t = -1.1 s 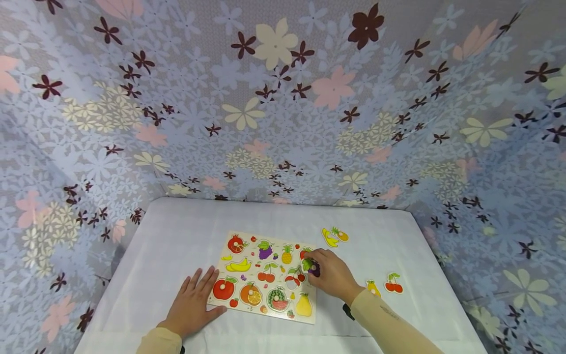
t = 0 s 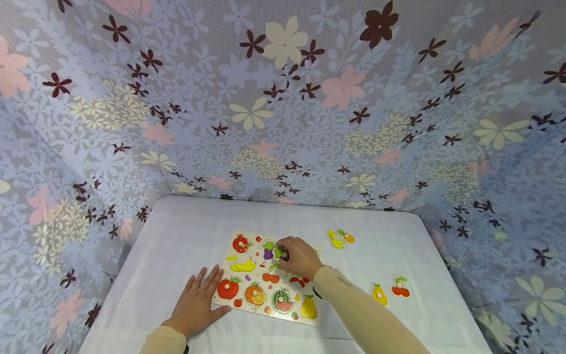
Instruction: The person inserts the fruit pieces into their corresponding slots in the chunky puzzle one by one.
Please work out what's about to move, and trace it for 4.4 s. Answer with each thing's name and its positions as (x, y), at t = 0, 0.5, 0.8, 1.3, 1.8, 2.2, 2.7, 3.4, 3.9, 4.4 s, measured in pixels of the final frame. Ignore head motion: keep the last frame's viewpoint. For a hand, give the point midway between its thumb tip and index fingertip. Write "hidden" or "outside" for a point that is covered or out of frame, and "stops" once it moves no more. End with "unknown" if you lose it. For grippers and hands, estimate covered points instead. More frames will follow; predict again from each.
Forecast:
purple grape puzzle piece: (281, 253) (273, 249) stops
right hand: (285, 252) (278, 249) (275, 248) (273, 247) (273, 247) (275, 250) stops

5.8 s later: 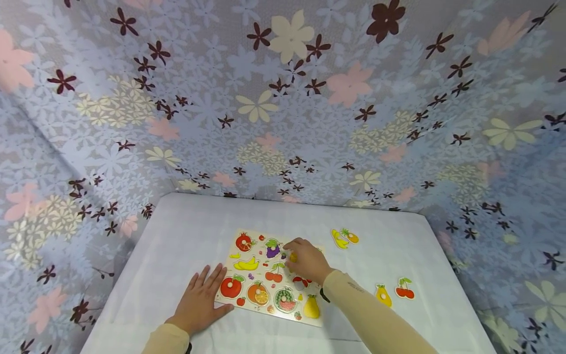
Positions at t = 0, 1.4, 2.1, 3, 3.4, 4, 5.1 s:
yellow pear puzzle piece: (383, 296) (384, 296) (383, 296) (382, 295) (382, 294) (373, 292) (327, 295)
right hand: (291, 255) (383, 294) (385, 299) (384, 299) (383, 295) (375, 292) (329, 298)

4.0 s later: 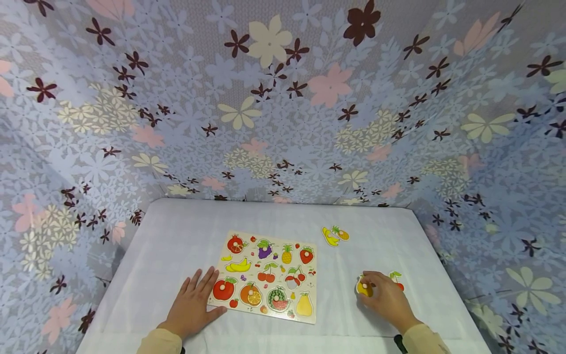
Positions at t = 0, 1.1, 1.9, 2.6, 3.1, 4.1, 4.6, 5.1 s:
yellow pear puzzle piece: (363, 287) (318, 293) (307, 303) stops
right hand: (365, 287) (321, 296) (310, 304) (307, 306) (306, 307) (310, 304) (332, 291) (368, 285)

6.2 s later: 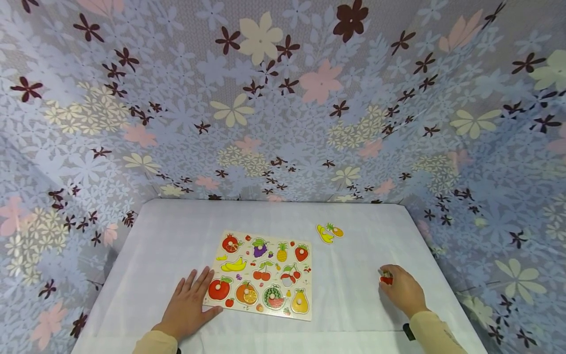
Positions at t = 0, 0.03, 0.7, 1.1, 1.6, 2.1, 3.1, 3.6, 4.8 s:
red cherry puzzle piece: (386, 276) (387, 276) (388, 277) (387, 277) (385, 277) (383, 277) (360, 270) (344, 266) (267, 269)
right hand: (387, 276) (387, 276) (389, 278) (389, 279) (387, 278) (384, 276) (362, 271) (347, 267) (272, 271)

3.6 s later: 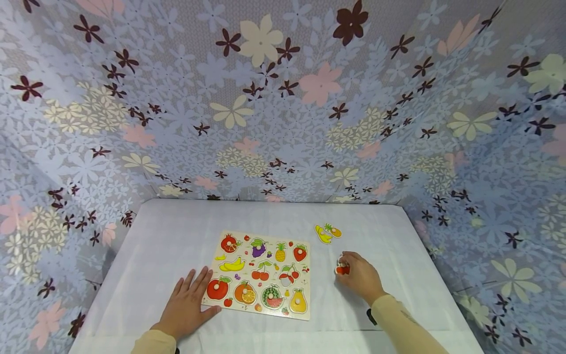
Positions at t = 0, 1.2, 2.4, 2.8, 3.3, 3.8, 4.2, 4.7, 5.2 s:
red cherry puzzle piece: (342, 266) (266, 269) (262, 271) stops
right hand: (345, 267) (270, 271) (272, 271) (270, 270) (272, 269) (268, 271) (269, 271) (268, 271) (283, 261)

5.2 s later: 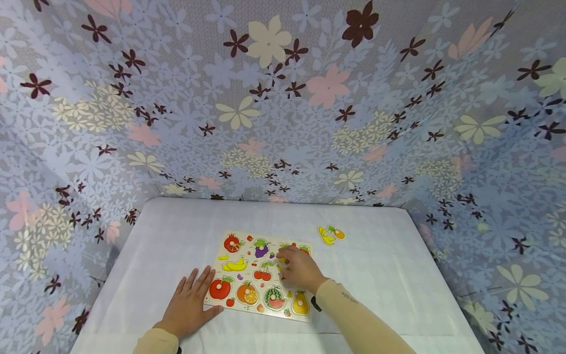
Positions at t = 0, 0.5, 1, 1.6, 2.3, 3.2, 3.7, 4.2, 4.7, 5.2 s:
yellow banana puzzle piece: (326, 237) (326, 237) (326, 237) (325, 236) (323, 236) (323, 239) (318, 240) (292, 246) (261, 255) (245, 260)
right hand: (286, 262) (319, 251) (332, 241) (331, 238) (330, 239) (331, 241) (325, 242) (299, 247) (271, 256) (255, 261)

